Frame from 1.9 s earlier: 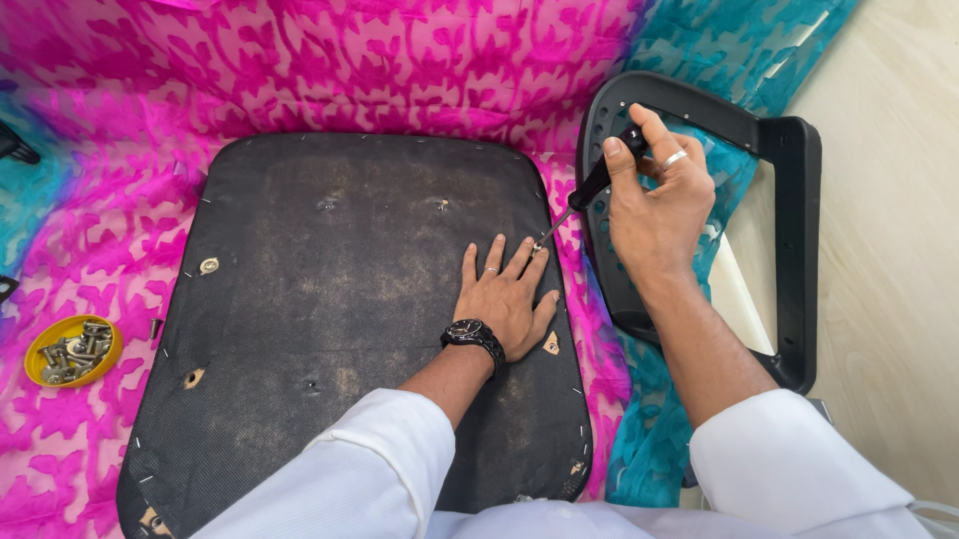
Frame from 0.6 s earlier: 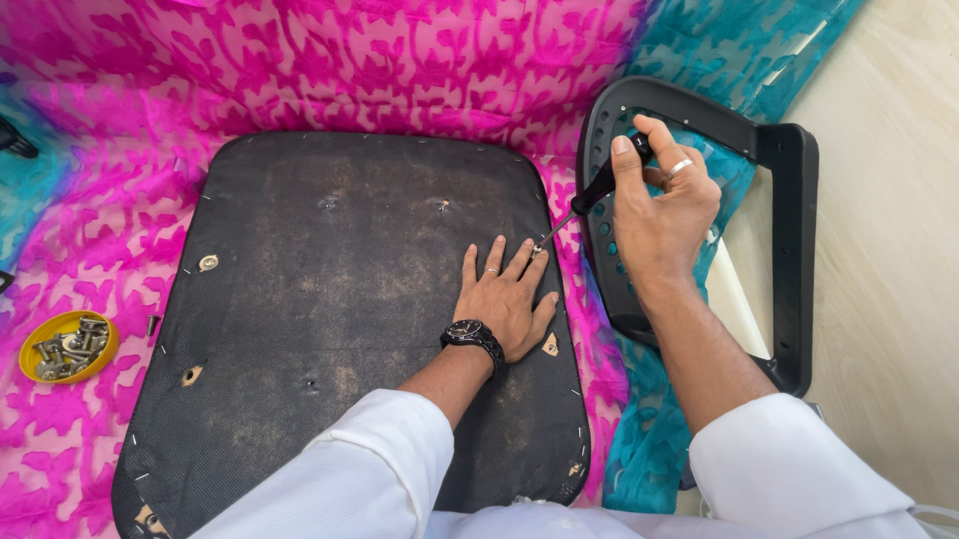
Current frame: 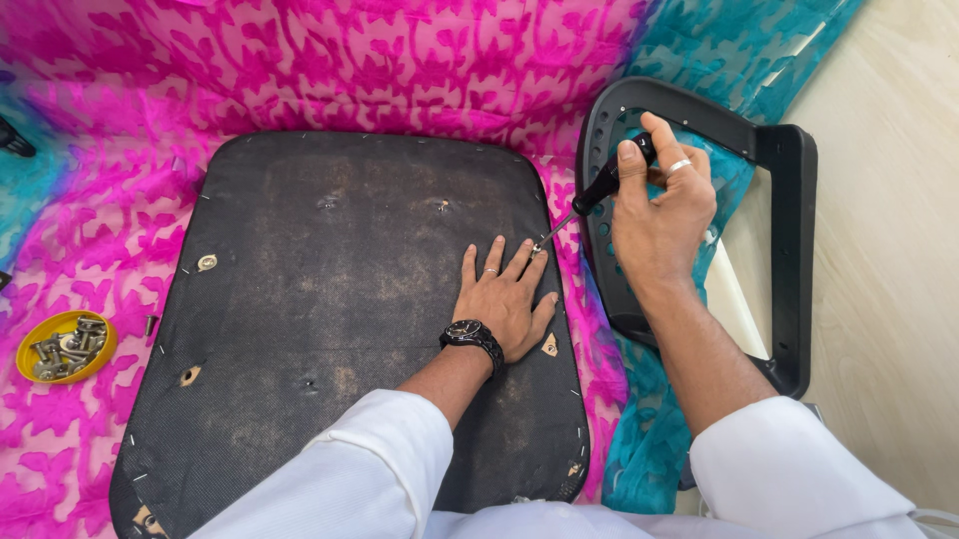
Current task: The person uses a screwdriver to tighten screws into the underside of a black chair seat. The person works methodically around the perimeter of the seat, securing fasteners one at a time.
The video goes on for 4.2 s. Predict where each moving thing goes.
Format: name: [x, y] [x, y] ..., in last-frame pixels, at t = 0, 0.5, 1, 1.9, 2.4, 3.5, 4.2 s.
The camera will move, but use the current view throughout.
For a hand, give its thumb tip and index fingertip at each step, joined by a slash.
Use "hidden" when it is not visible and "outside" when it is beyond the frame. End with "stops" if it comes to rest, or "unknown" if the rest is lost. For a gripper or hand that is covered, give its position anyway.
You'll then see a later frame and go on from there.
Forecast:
right hand: [624, 142]/[648, 111] [628, 140]/[651, 101] [619, 138]/[641, 102] [615, 144]/[643, 116] [626, 147]/[647, 116] [619, 148]/[650, 122] [642, 158]/[660, 123]

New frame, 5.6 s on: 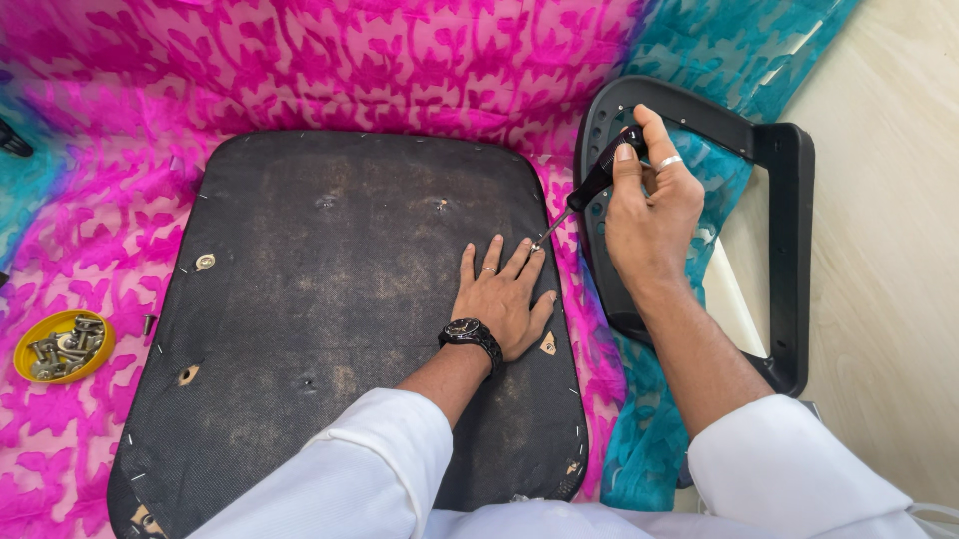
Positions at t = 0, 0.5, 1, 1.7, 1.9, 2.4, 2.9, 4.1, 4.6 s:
right hand: [620, 151]/[639, 112] [606, 148]/[623, 107] [608, 145]/[629, 102] [606, 141]/[627, 116] [603, 144]/[630, 112] [603, 137]/[631, 108] [604, 141]/[632, 110] [602, 136]/[623, 99] [591, 140]/[619, 102]

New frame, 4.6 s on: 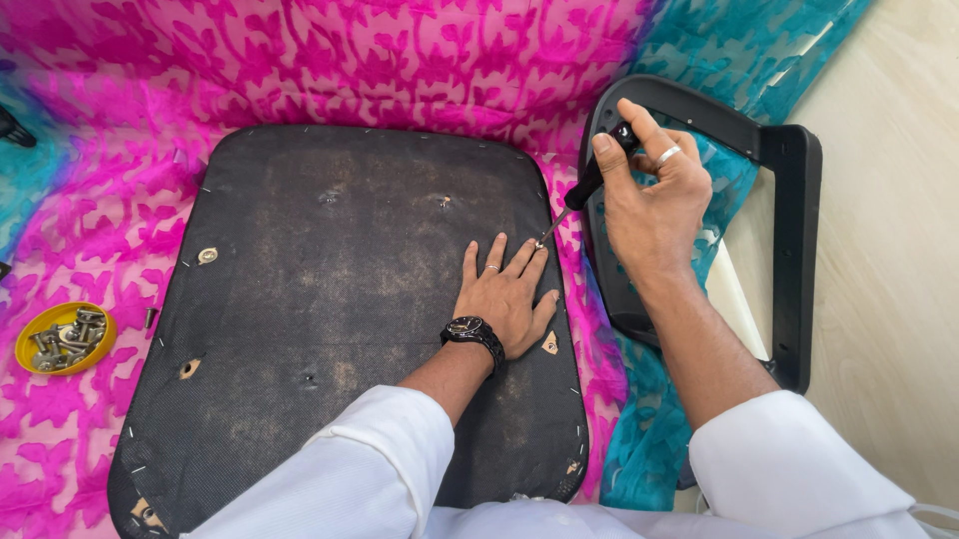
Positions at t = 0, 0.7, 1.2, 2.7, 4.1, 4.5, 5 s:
right hand: [598, 137]/[626, 99] [620, 147]/[637, 105] [630, 146]/[650, 103] [614, 134]/[637, 91] [612, 139]/[632, 93] [610, 135]/[630, 92] [619, 143]/[641, 105]

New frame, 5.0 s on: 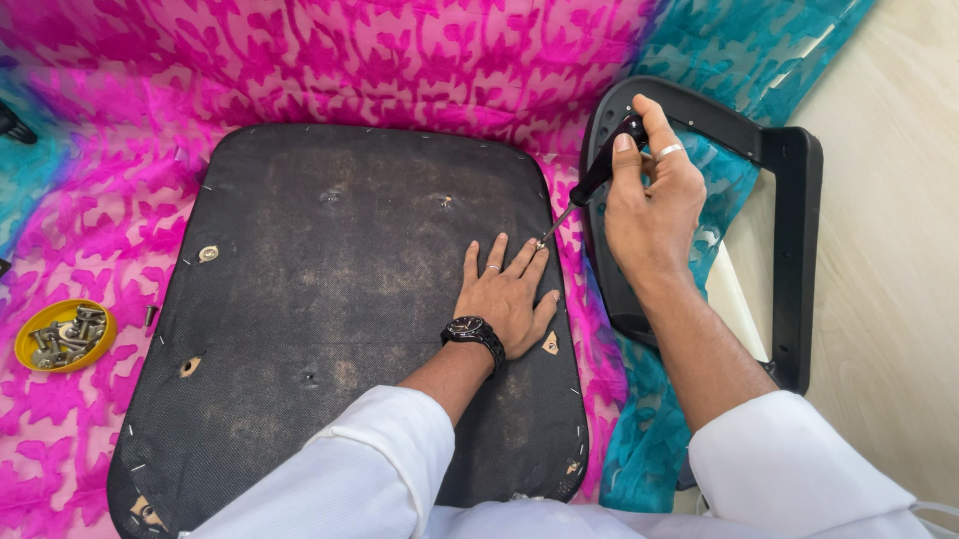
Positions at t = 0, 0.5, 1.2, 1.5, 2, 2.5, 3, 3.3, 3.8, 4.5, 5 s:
black-handled screwdriver: [590, 181] [591, 185] [605, 189] [599, 194] [606, 191] [607, 197] [610, 203] [613, 202] [605, 197] [616, 196] [618, 198]
left hand: [552, 293]/[540, 247] [553, 294]/[541, 248] [552, 295]/[540, 248] [553, 296]/[541, 248] [554, 301]/[542, 249] [557, 305]/[543, 255] [559, 313]/[542, 258] [561, 311]/[544, 258] stops
right hand: [622, 145]/[644, 107] [612, 146]/[629, 111] [638, 154]/[664, 109] [614, 156]/[644, 119] [620, 158]/[648, 113] [622, 169]/[655, 122] [609, 173]/[646, 131] [613, 174]/[642, 129] [588, 175]/[610, 128] [603, 179]/[629, 128] [607, 170]/[633, 130]

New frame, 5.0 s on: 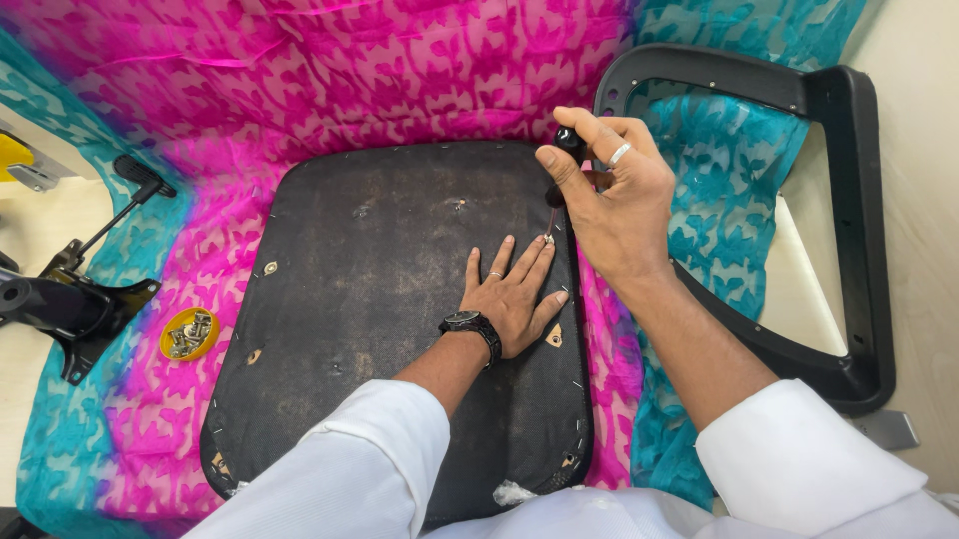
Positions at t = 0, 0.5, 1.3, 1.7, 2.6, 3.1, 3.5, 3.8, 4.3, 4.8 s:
right hand: [541, 154]/[561, 109] [555, 140]/[567, 96] [548, 152]/[563, 112] [567, 137]/[579, 94] [564, 140]/[579, 97] [559, 139]/[576, 94] [553, 140]/[566, 96] [565, 134]/[575, 83] [550, 141]/[572, 96] [553, 140]/[575, 94]

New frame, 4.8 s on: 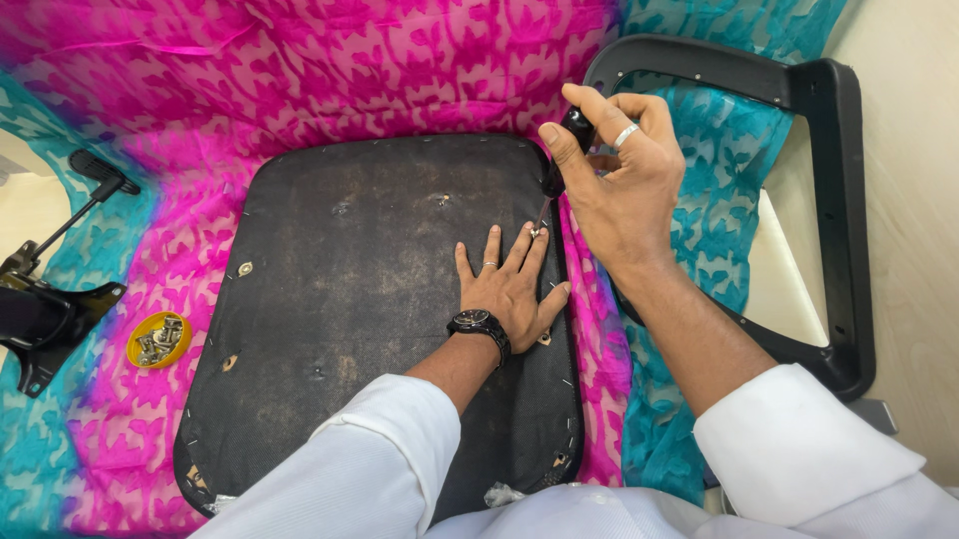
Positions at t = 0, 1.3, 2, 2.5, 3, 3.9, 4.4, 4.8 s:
right hand: [546, 132]/[569, 84] [531, 135]/[548, 91] [539, 135]/[559, 87] [558, 120]/[569, 70] [544, 122]/[565, 74] [577, 119]/[582, 73] [551, 126]/[568, 83] [554, 115]/[566, 67]

